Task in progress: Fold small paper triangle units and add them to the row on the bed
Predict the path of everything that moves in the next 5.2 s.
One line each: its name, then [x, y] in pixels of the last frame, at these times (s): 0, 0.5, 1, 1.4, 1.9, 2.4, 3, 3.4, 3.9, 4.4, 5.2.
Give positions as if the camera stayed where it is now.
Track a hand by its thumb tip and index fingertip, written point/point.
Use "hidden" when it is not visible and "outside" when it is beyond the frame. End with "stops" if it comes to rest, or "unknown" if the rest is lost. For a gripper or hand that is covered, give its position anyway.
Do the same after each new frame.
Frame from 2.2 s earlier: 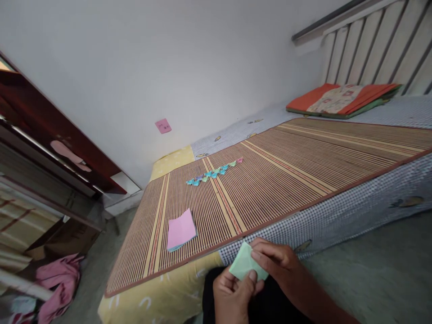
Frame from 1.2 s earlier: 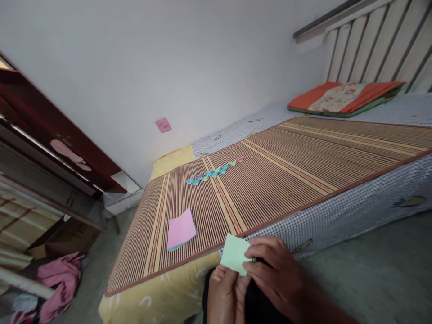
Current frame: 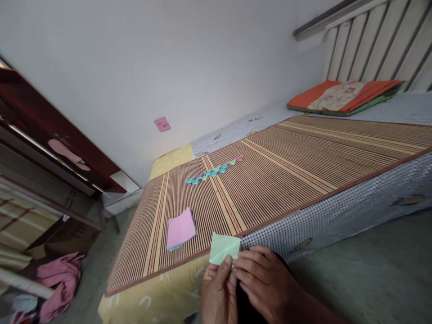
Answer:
light green paper: [225, 248] [232, 251] [236, 250] [240, 251] [238, 252] [246, 259] [244, 254] [244, 254] [243, 255] [244, 261] [245, 253]
left hand: [233, 255]/[226, 256] [235, 254]/[229, 250] [243, 258]/[234, 249] [245, 260]/[238, 265] [237, 255]/[239, 257] [245, 261]/[251, 261] [237, 258]/[239, 264] [243, 262]/[241, 260] [245, 263]/[240, 268] [245, 271]/[242, 269] [229, 256]/[226, 248]
right hand: [245, 281]/[230, 276] [243, 246]/[244, 253] [241, 249]/[245, 254] [244, 251]/[249, 254] [245, 253]/[249, 258] [246, 259]/[247, 263] [247, 254]/[246, 259] [246, 250]/[244, 256] [244, 248]/[247, 255] [244, 258]/[251, 266] [246, 255]/[252, 261]

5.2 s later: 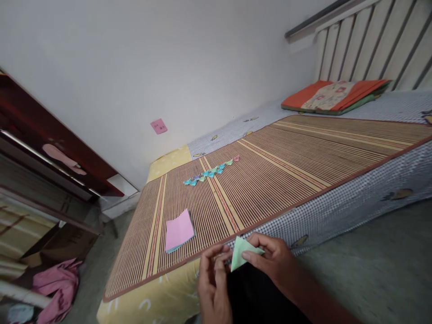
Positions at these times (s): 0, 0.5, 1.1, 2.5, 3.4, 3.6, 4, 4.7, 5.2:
light green paper: [242, 252] [241, 250] [244, 256] [238, 260] [244, 267] [245, 264] [250, 262] [240, 261] [242, 272]
left hand: [225, 256]/[223, 248] [237, 255]/[242, 257] [238, 256]/[240, 255] [233, 253]/[233, 261] [252, 270]/[244, 277] [249, 267]/[245, 271] [236, 257]/[241, 273] [239, 260]/[237, 271] [238, 259]/[234, 270]
right hand: [243, 254]/[248, 260] [245, 253]/[248, 262] [245, 258]/[250, 267] [249, 251]/[245, 251] [245, 254]/[252, 267] [246, 251]/[253, 264] [247, 246]/[254, 261] [244, 265]/[252, 272] [248, 263]/[261, 273]

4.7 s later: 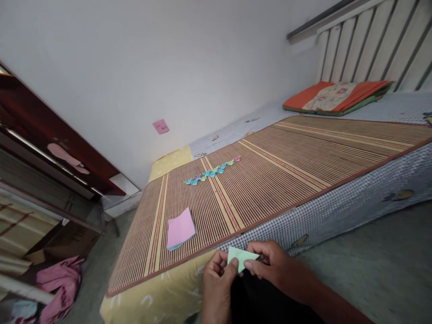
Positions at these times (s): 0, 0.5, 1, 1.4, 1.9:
light green paper: [241, 257] [242, 268] [242, 267] [252, 266] [235, 252]
left hand: [240, 257]/[238, 267] [238, 255]/[234, 266] [234, 253]/[233, 266] [242, 258]/[243, 273] [227, 252]/[229, 262]
right hand: [245, 261]/[252, 268] [249, 259]/[261, 269] [251, 245]/[255, 253] [245, 246]/[259, 258] [245, 273]/[256, 280]

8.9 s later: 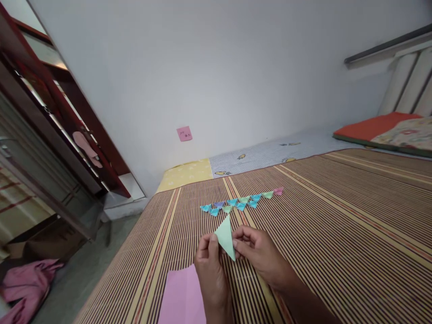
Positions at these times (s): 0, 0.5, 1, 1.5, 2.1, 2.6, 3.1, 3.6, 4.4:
light green paper: [225, 237] [237, 243] [245, 240] [240, 241] [239, 239] [244, 245] [245, 243] [242, 240] [250, 246]
left hand: [215, 234]/[217, 240] [226, 236]/[228, 247] [239, 237]/[233, 238] [242, 241]/[234, 239] [233, 241]/[232, 240] [238, 247]/[244, 251] [254, 245]/[254, 242] [252, 244]/[255, 238] [244, 237]/[253, 236]
right hand: [230, 243]/[232, 247] [242, 243]/[243, 249] [243, 237]/[238, 237] [245, 239]/[232, 233] [248, 238]/[244, 238] [244, 233]/[244, 231] [248, 232]/[247, 234] [249, 232]/[249, 243] [246, 233]/[243, 243]

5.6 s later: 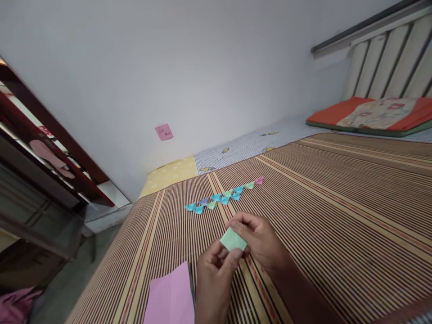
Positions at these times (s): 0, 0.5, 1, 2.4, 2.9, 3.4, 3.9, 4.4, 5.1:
light green paper: [233, 240] [231, 247] [217, 242] [209, 248] [209, 248] [212, 246] [214, 249] [207, 243] [212, 233]
left hand: [238, 244]/[240, 251] [229, 241]/[234, 248] [217, 238]/[220, 247] [205, 237]/[201, 240] [204, 236]/[205, 240] [207, 236]/[211, 244] [211, 236]/[213, 242] [196, 236]/[199, 236] [208, 233]/[216, 232]
right hand: [227, 222]/[229, 232] [226, 221]/[221, 230] [226, 232]/[230, 244] [216, 246]/[221, 261] [218, 246]/[218, 252] [216, 239]/[220, 246] [220, 234]/[220, 241] [216, 247]/[211, 243] [222, 234]/[216, 242]

